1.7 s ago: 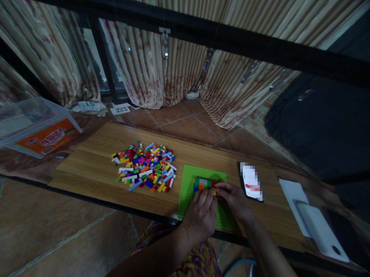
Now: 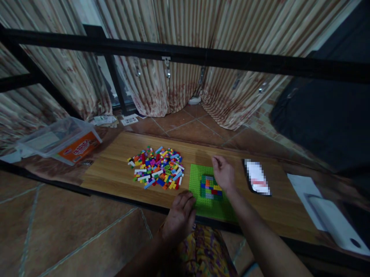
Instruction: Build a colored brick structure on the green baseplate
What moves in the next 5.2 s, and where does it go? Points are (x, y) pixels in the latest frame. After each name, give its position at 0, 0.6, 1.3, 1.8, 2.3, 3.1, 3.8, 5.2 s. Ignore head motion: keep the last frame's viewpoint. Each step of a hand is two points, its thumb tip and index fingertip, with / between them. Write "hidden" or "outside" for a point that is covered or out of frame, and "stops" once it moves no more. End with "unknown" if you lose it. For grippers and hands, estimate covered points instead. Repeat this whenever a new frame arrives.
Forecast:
dark blue brick: (161, 182) (161, 182) (161, 182) (193, 193) (219, 192) stops
left hand: (193, 210)/(198, 202) (191, 210)/(195, 201) (160, 184)/(163, 179) (191, 196)/(194, 191) (215, 195)/(220, 192) (215, 193)/(217, 186) (216, 192)/(217, 186) (215, 196)/(219, 189)
right hand: (214, 159)/(212, 159) (207, 163)/(208, 163) (208, 163)/(207, 165) (235, 172)/(231, 172) (235, 183)/(231, 181) (228, 186)/(226, 182) (222, 188)/(222, 183) (223, 194)/(220, 191)

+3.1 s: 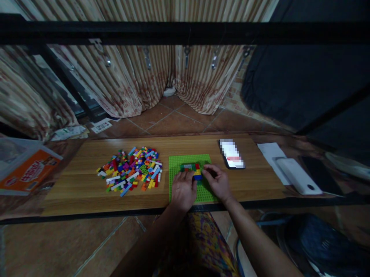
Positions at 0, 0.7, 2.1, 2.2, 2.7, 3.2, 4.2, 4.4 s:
left hand: (195, 181)/(196, 174) (195, 180)/(195, 174) (194, 183)/(197, 176) (193, 183)/(196, 176) (186, 185)/(189, 174) (190, 186)/(196, 178) (195, 188)/(198, 180) (195, 187)/(198, 179)
right hand: (204, 171)/(203, 168) (199, 174)/(200, 169) (201, 180)/(199, 178) (201, 180)/(199, 178) (193, 178)/(198, 172) (202, 184)/(203, 170) (202, 182)/(204, 175) (200, 177)/(204, 176)

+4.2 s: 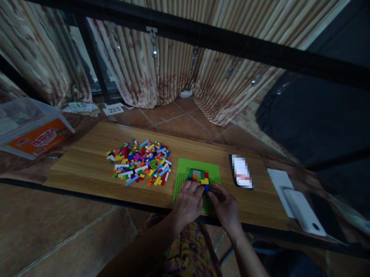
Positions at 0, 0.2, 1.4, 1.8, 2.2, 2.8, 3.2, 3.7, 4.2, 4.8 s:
left hand: (201, 195)/(206, 189) (202, 195)/(206, 187) (190, 197)/(199, 195) (187, 196)/(194, 196) (188, 197)/(194, 196) (186, 200)/(193, 198) (149, 194)/(155, 189) (124, 180)/(126, 173) (151, 171)/(155, 165) (179, 180)/(181, 175)
right hand: (209, 191)/(212, 185) (208, 186)/(210, 186) (216, 175)/(213, 180) (196, 164)/(193, 161) (191, 166)/(189, 161) (192, 165)/(190, 163) (212, 165)/(208, 165) (221, 192)/(219, 188) stops

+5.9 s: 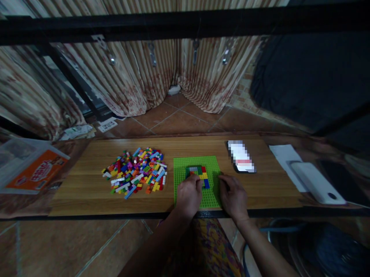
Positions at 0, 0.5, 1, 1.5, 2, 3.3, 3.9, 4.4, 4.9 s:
long red brick: hidden hidden hidden (163, 181) (163, 181) (163, 182) (202, 189) stops
left hand: (200, 182)/(201, 184) (200, 199)/(204, 182) (200, 196)/(205, 183) (191, 199)/(198, 183) (152, 205)/(157, 201) (161, 186)/(164, 185) (200, 190)/(201, 190) stops
right hand: (223, 182)/(218, 178) (223, 182)/(218, 178) (222, 182)/(218, 178) (222, 183)/(218, 179) (222, 184)/(219, 180) (222, 183)/(219, 179) (222, 183)/(218, 179) (217, 181)/(217, 178) (202, 183)/(208, 178)

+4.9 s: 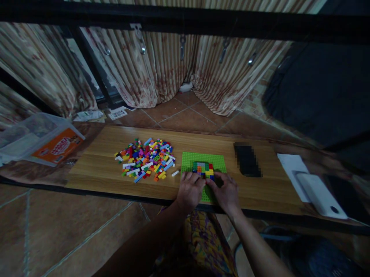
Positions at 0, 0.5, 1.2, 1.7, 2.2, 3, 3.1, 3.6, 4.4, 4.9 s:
small orange brick: hidden hidden hidden hidden hidden hidden hidden (149, 165) (173, 204) (177, 195)
small light blue brick: hidden hidden hidden hidden hidden hidden hidden (152, 164) (176, 209) (181, 217)
left hand: (205, 183)/(205, 185) (199, 184)/(201, 181) (197, 185)/(200, 183) (150, 172)/(152, 166) (134, 170)/(135, 165) (145, 159)/(148, 158) (144, 159)/(147, 157) (148, 163)/(150, 162) (173, 206)/(177, 204) (180, 214)/(182, 215)
right hand: (208, 178)/(213, 175) (213, 177)/(213, 175) (212, 181)/(214, 176) (213, 182)/(215, 176) (213, 183)/(215, 177) (213, 182)/(215, 177) (213, 182)/(215, 177) (212, 182)/(214, 177) (175, 213)/(172, 208) (180, 221)/(177, 221)

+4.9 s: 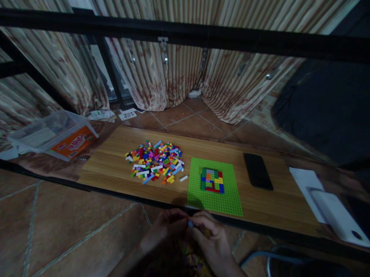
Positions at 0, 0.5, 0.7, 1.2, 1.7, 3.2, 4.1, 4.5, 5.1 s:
small orange brick: (187, 201) (190, 194) (196, 186) (209, 181) (210, 181) hidden (213, 186) stops
small light blue brick: (190, 224) (224, 203) (232, 202) (235, 199) (235, 199) (237, 198) (184, 194) (157, 188) (159, 180)
left hand: (191, 220)/(191, 222) (193, 199)/(194, 192) (197, 191)/(200, 184) (207, 183)/(212, 184) (209, 183)/(213, 182) (212, 194)/(216, 186) (185, 203)/(185, 188) (162, 188)/(165, 181) (164, 179)/(165, 174)
right hand: (190, 228)/(187, 228) (228, 203)/(225, 197) (236, 202)/(235, 198) (238, 198)/(236, 196) (237, 197)/(235, 195) (239, 198)/(239, 194) (185, 195)/(185, 192) (172, 184)/(171, 179) (176, 180)/(172, 176)

